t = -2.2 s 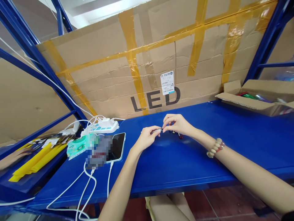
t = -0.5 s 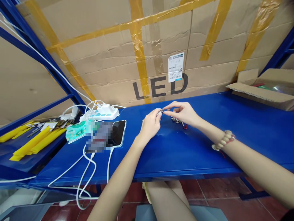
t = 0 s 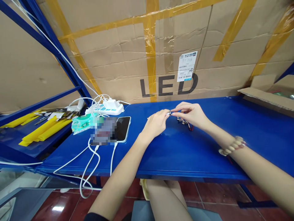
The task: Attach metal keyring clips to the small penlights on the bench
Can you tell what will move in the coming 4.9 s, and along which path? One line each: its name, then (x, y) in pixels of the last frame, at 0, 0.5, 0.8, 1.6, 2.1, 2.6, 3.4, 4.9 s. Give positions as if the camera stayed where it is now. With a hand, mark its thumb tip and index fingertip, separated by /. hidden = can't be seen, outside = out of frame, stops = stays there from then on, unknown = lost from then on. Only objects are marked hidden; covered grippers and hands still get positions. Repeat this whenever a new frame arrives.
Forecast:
left hand: (168, 115)/(171, 115) (169, 115)/(174, 115) (170, 115)/(174, 116) (170, 119)/(173, 120) (171, 117)/(174, 119) (173, 119)/(175, 121) (170, 117)/(174, 117) (171, 115)/(174, 111)
right hand: (172, 115)/(171, 113) (173, 115)/(172, 112) (173, 116)/(172, 114) (174, 116)/(172, 118) (174, 117)/(175, 117) (174, 117)/(177, 121) (170, 116)/(177, 123) (174, 110)/(175, 113)

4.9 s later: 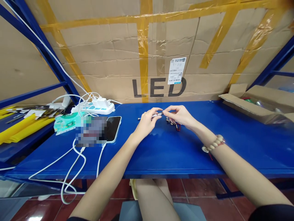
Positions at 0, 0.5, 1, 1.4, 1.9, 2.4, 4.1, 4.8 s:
silver penlight: (157, 115) (139, 105) (143, 111) (146, 112) (148, 111) (146, 111) stops
left hand: (161, 116)/(163, 112) (146, 105)/(144, 104) (151, 108)/(150, 107) (152, 107)/(154, 108) (153, 108)/(154, 111) (149, 105)/(151, 110) stops
right hand: (163, 112)/(164, 114) (170, 116)/(172, 117) (171, 119)/(175, 119) (172, 121)/(174, 122) (164, 114)/(166, 116) (165, 114)/(167, 115) (165, 118)/(167, 120) (165, 119)/(167, 121)

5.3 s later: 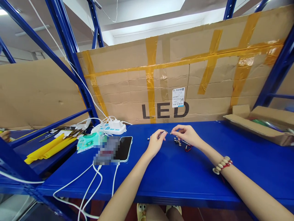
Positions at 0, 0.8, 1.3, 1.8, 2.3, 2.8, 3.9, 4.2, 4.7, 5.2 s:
silver penlight: (161, 134) (166, 136) (168, 138) (165, 137) (164, 137) (162, 134) (150, 128) (152, 129) (154, 133) (154, 133)
silver carabiner keyring clip: hidden (186, 143) (186, 143) (186, 143) (186, 143) (186, 143) (186, 143) (186, 142) (179, 137) (172, 131)
left hand: (166, 132)/(168, 133) (170, 136)/(173, 134) (171, 137)/(176, 138) (168, 136)/(174, 134) (166, 137)/(170, 137) (166, 133)/(168, 136) (154, 125)/(154, 126) (157, 130)/(156, 130) (158, 134)/(156, 134) (163, 132)/(158, 134)
right hand: (170, 133)/(172, 134) (173, 134)/(175, 135) (173, 137)/(176, 138) (168, 136)/(172, 140) (168, 137)/(170, 139) (169, 135)/(167, 132) (178, 131)/(176, 131) (185, 140)/(186, 139) (184, 141)/(182, 141) (173, 128)/(173, 130)

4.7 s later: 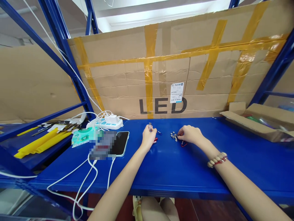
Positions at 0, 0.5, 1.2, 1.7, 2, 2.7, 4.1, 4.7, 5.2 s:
silver penlight: (150, 128) (151, 128) (156, 129) (156, 130) (156, 131) (157, 131) (156, 133) hidden hidden
silver carabiner keyring clip: (176, 132) (168, 126) (163, 131) (162, 134) (160, 136) (161, 135) (162, 133) (158, 133) (158, 133)
left hand: (155, 129)/(153, 129) (159, 127)/(155, 130) (167, 127)/(159, 131) (163, 130)/(159, 132) (161, 131)/(158, 134) (163, 131)/(160, 133) (156, 133)/(159, 133) (152, 133)/(153, 133) (158, 139)/(154, 138)
right hand: (180, 137)/(178, 136) (169, 123)/(169, 126) (163, 136)/(164, 136) (165, 135)/(160, 134) (161, 139)/(160, 141) (161, 137)/(162, 142) (164, 135)/(162, 133) (176, 128)/(173, 128) (170, 134)/(170, 133)

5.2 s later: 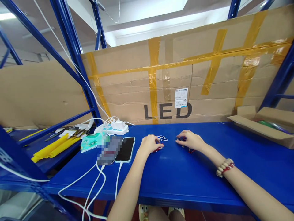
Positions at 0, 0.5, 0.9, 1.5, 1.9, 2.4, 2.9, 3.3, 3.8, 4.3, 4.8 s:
red penlight: (159, 148) (163, 145) (166, 144) (164, 133) (164, 135) (166, 136) (165, 136) (164, 137) stops
left hand: (165, 145)/(160, 144) (164, 146)/(162, 145) (167, 144)/(166, 143) (165, 135)/(165, 132) (166, 136)/(167, 132) (169, 138)/(169, 136) (167, 138)/(168, 136) (167, 138)/(167, 136) (169, 139)/(168, 138) stops
right hand: (176, 140)/(176, 139) (178, 140)/(176, 139) (177, 140)/(176, 140) (175, 140)/(174, 140) (173, 141)/(174, 141) (171, 133)/(169, 133) (171, 136)/(168, 136) (170, 137)/(167, 137) (174, 132)/(172, 134) (177, 141)/(177, 143) (173, 135)/(172, 135)

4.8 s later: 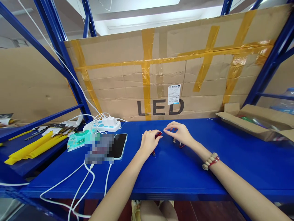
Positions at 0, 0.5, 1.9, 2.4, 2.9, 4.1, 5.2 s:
red penlight: (158, 134) (158, 133) (156, 133) (157, 133) (151, 128) (164, 135) (165, 138)
left hand: (162, 136)/(161, 134) (162, 135)/(161, 133) (159, 133)/(161, 131) (162, 134)/(163, 131) (153, 127)/(155, 126) (165, 134)/(169, 136) (167, 138)/(170, 138)
right hand: (165, 131)/(165, 131) (164, 129)/(163, 131) (166, 134)/(166, 135) (162, 132)/(161, 133) (171, 132)/(172, 132) (168, 132)/(168, 133) (170, 139)/(171, 139)

